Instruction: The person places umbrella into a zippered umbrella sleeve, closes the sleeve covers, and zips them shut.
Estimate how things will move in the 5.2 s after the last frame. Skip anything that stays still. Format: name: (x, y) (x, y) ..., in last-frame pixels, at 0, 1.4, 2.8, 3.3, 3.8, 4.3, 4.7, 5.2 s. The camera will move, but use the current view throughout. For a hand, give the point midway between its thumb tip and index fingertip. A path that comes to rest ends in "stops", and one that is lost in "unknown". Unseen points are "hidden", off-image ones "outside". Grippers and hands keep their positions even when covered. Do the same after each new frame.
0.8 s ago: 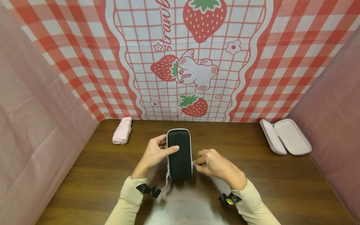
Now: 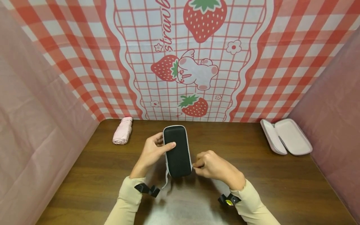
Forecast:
black zippered umbrella case: (177, 151) (182, 154) (186, 166) (187, 169) (186, 171) (185, 171) (184, 173) (182, 173)
left hand: (177, 139) (175, 147) (194, 162) (196, 161) (196, 162) (195, 163) (194, 165) (193, 165)
right hand: (197, 167) (210, 150) (207, 152) (202, 152) (201, 155) stops

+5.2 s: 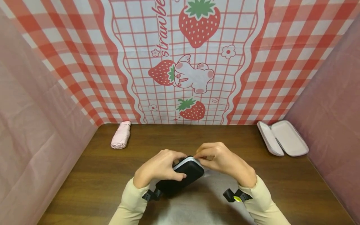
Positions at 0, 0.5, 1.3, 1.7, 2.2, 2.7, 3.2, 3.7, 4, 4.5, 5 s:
black zippered umbrella case: (180, 175) (181, 175) (182, 176) (183, 177) (183, 178) (185, 178) (185, 181) (183, 181) (182, 181) (180, 178) (180, 177)
left hand: (190, 167) (189, 164) (192, 161) (190, 160) (188, 160) (191, 160) (193, 163) (190, 162) (189, 162) (186, 160) (185, 159)

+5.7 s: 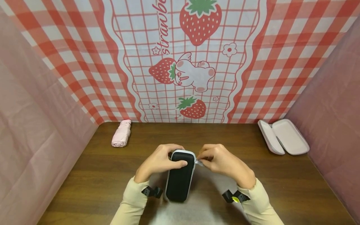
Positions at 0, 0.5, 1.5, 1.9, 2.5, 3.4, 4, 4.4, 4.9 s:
black zippered umbrella case: (181, 176) (184, 175) (192, 179) (190, 174) (189, 174) (187, 172) (179, 164) (175, 160) (171, 154)
left hand: (189, 156) (192, 146) (195, 176) (185, 171) (178, 165) (179, 161) (174, 151) (172, 146) (170, 139)
right hand: (201, 159) (197, 151) (208, 161) (206, 166) (205, 176) (200, 176) (189, 171) (184, 167) (177, 162)

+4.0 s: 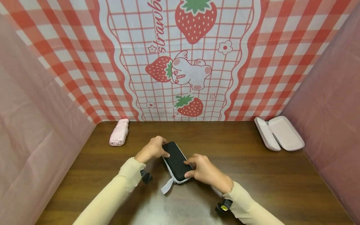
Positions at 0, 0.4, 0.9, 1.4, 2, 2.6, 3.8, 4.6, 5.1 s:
black zippered umbrella case: (177, 162) (173, 158) (168, 152) (165, 146) (164, 143) (162, 136) (162, 131) stops
left hand: (172, 149) (169, 144) (167, 138) (165, 132) (168, 132) (166, 127) (169, 128) (186, 158) (203, 168)
right hand: (187, 168) (181, 165) (175, 160) (170, 153) (171, 150) (167, 144) (168, 144) (220, 153) (250, 146)

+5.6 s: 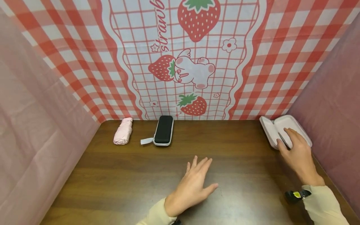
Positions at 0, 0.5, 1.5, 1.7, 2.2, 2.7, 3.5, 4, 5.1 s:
white zippered umbrella case: (284, 133) (283, 132) (283, 133) (282, 134) (274, 138) (264, 144) (241, 152) (227, 156) (210, 161)
left hand: (218, 171) (227, 174) (209, 166) (207, 161) (208, 154) (210, 151) (213, 150) (212, 151) (196, 155)
right hand: (283, 134) (296, 129) (307, 140) (305, 140) (298, 143) (288, 146) (265, 153) (250, 155) (230, 154)

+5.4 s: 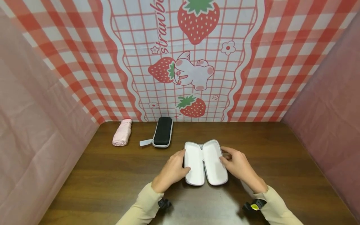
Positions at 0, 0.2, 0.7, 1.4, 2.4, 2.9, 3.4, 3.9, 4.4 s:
white zippered umbrella case: (205, 162) (202, 163) (197, 167) (195, 171) (195, 175) stops
left hand: (190, 157) (187, 158) (182, 161) (181, 163) (180, 168) (181, 161) (174, 153) (164, 150) (159, 150)
right hand: (223, 152) (220, 153) (216, 155) (214, 158) (212, 154) stops

